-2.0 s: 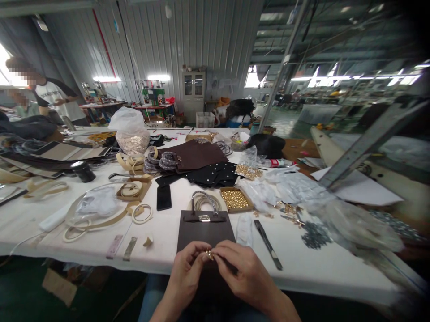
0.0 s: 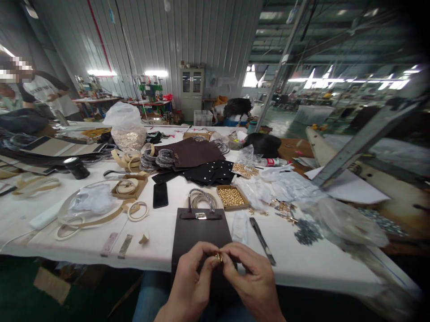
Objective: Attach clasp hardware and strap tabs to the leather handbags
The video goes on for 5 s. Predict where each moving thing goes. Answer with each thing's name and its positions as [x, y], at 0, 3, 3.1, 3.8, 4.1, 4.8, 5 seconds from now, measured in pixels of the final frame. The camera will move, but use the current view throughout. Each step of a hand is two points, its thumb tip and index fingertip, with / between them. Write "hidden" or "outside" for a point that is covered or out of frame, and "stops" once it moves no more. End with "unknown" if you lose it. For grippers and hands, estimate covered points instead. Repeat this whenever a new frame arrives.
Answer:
small gold clasp: [219, 257] [233, 262] [226, 260] [222, 262] [220, 261] [222, 265] [222, 267]
right hand: [225, 256]/[221, 261] [238, 265]/[231, 259] [236, 259]/[230, 258] [232, 262]/[226, 265] [231, 261]/[226, 265] [228, 269]/[222, 262] [229, 271]/[222, 264]

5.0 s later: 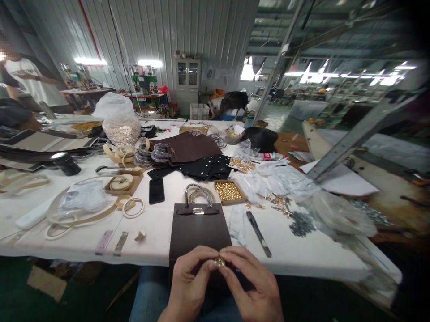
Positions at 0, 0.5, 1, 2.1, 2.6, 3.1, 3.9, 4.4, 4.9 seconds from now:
dark brown leather handbag with beige lining: [199, 238] [199, 238] [199, 238] [197, 241] [200, 247] [202, 252] [207, 259] stops
small gold clasp: [220, 263] [221, 264] [219, 258] [170, 202] [166, 213] [215, 221] [209, 225] stops
left hand: [215, 261]/[221, 262] [216, 264]/[221, 263] [215, 257]/[219, 258] [180, 196]/[176, 198] [184, 204]/[182, 201] [185, 216]/[189, 217] [190, 220]/[190, 224] stops
right hand: [227, 267]/[221, 260] [229, 269]/[222, 261] [225, 264]/[219, 258] [207, 227]/[204, 225] [203, 235]/[200, 226] [217, 222]/[216, 217] [215, 226]/[204, 222] [211, 228]/[205, 227] [209, 227]/[202, 228]

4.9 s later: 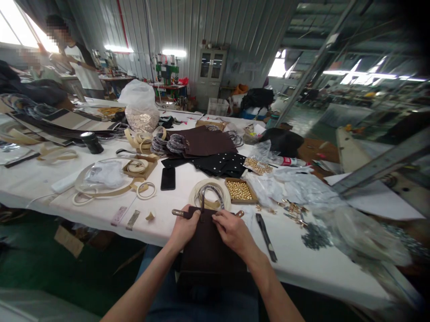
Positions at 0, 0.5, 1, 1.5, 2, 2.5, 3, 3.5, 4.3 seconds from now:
dark brown leather handbag with beige lining: [210, 248] [208, 249] [209, 250] [207, 251] [205, 253] [204, 251] [211, 252] [211, 265] [217, 282]
small gold clasp: [215, 218] [212, 218] [214, 221] [213, 220] [212, 220] [212, 222] [224, 229] [227, 244] [220, 247]
left hand: [199, 210]/[198, 215] [198, 212]/[197, 215] [198, 212]/[197, 217] [198, 213]/[197, 216] [197, 214]/[196, 217] [197, 214]/[196, 218] [206, 222]/[206, 224] [199, 251]/[214, 238] [211, 249]/[213, 253]
right hand: [217, 220]/[210, 220] [217, 224]/[208, 222] [221, 226]/[212, 222] [216, 225]/[213, 227] [213, 227]/[209, 223] [219, 236]/[209, 227] [229, 224]/[234, 210] [231, 239]/[229, 238] [233, 258]/[223, 254]

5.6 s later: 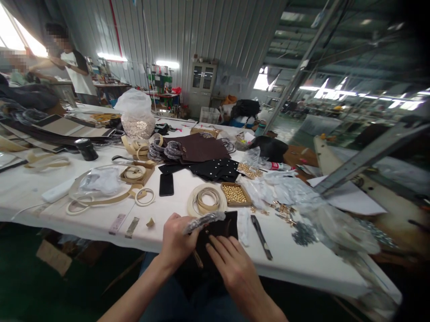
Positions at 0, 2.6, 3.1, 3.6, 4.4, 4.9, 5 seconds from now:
dark brown leather handbag with beige lining: [214, 255] [233, 285] [221, 264] [223, 262] [218, 234] [208, 231] [209, 231]
left hand: [198, 225]/[201, 230] [230, 265]/[225, 204] [198, 203]/[197, 190] [205, 272]/[197, 249] [207, 200]/[202, 197] [202, 191]/[196, 192] [201, 192]/[195, 190]
right hand: [219, 259]/[207, 246] [275, 268]/[256, 252] [249, 252]/[243, 229] [253, 246]/[244, 228] [235, 199]/[231, 193] [225, 197]/[233, 196] [225, 198]/[233, 197]

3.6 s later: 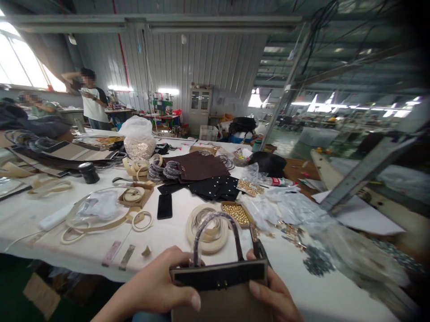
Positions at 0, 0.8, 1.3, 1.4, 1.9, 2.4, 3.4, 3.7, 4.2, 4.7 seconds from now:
dark brown leather handbag with beige lining: [220, 300] [216, 263] [208, 258] [209, 259] [206, 270] [205, 275] [206, 264] [207, 268] [205, 258] [205, 264]
left hand: [199, 314]/[191, 283] [204, 224]/[199, 220] [200, 212]/[194, 213] [199, 214]/[193, 211] [195, 224]/[192, 215] [194, 227]/[191, 222] [197, 224]/[192, 215] [197, 223]/[195, 212] [199, 224]/[200, 221] [199, 228]/[201, 221]
right hand: [253, 279]/[245, 255] [232, 222]/[229, 215] [225, 218]/[233, 217] [225, 219]/[233, 217] [223, 228]/[230, 225] [221, 232]/[225, 235] [222, 230]/[228, 216] [215, 235]/[212, 226] [216, 239]/[216, 228] [273, 246]/[269, 238]

